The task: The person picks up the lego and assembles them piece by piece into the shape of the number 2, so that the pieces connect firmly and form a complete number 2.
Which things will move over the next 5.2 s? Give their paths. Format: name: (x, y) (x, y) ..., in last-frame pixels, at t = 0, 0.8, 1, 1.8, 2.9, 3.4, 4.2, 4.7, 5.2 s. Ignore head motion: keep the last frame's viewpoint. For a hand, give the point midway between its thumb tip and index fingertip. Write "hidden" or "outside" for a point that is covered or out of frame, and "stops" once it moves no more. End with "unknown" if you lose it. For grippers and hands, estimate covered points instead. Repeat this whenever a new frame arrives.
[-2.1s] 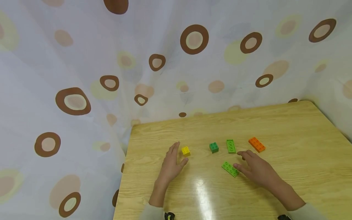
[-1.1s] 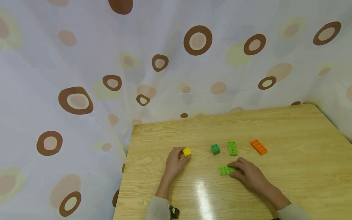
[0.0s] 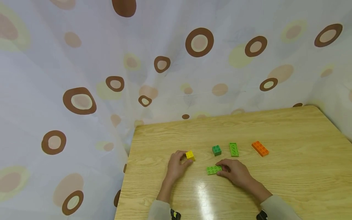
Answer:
yellow square lego brick: (190, 156) (205, 157) (207, 158) (209, 165) (210, 167) stops
left hand: (195, 155) (210, 157) (211, 157) (213, 164) (213, 166) stops

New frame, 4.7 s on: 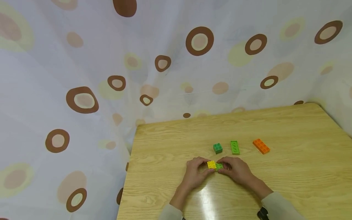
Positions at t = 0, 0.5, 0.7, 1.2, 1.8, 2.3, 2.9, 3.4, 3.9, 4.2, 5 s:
orange rectangular lego plate: (261, 146) (261, 146) (261, 146) (261, 146) (261, 146) (262, 147) (261, 147) (261, 148) (239, 151) (229, 156) (220, 163)
right hand: (220, 165) (220, 165) (220, 165) (220, 166) (223, 161) (259, 141) (260, 145) (258, 144) (237, 148) (228, 154) (220, 161)

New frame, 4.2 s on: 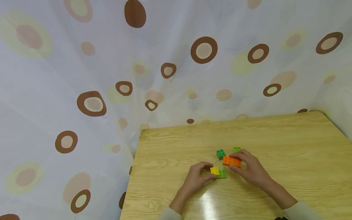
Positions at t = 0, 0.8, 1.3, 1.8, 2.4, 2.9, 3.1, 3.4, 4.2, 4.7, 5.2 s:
orange rectangular lego plate: (232, 161) (223, 168) (220, 170) stops
right hand: (231, 160) (222, 166) (220, 168) (218, 167) (219, 166) (221, 166) stops

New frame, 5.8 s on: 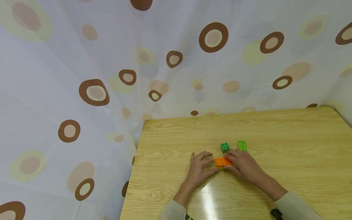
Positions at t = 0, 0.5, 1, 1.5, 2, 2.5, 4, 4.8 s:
right hand: (225, 160) (225, 160) (225, 160) (226, 160) (225, 160) (226, 160) (227, 162) (236, 147)

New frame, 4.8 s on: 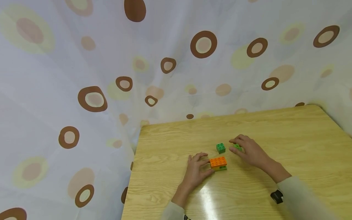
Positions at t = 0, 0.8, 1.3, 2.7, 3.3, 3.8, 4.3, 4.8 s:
dark green square lego brick: (221, 148) (221, 148) (225, 147) (223, 158) (222, 158) (225, 159) (224, 155) (219, 155)
left hand: (215, 164) (217, 161) (218, 159) (218, 160) (218, 160) (221, 160) (220, 156) (217, 157)
right hand: (230, 146) (222, 146) (227, 146) (224, 156) (224, 157) (227, 158) (226, 155) (222, 154)

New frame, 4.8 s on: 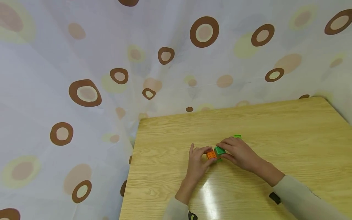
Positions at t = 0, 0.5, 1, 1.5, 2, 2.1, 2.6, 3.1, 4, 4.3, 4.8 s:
lime green lego plate: (238, 137) (238, 137) (238, 137) (238, 137) (238, 137) (238, 137) (238, 137) (238, 137) (237, 141) (234, 144) (233, 149)
right hand: (222, 150) (220, 150) (220, 150) (219, 149) (220, 149) (220, 149) (219, 148) (221, 148) (240, 142) (237, 143) (236, 151)

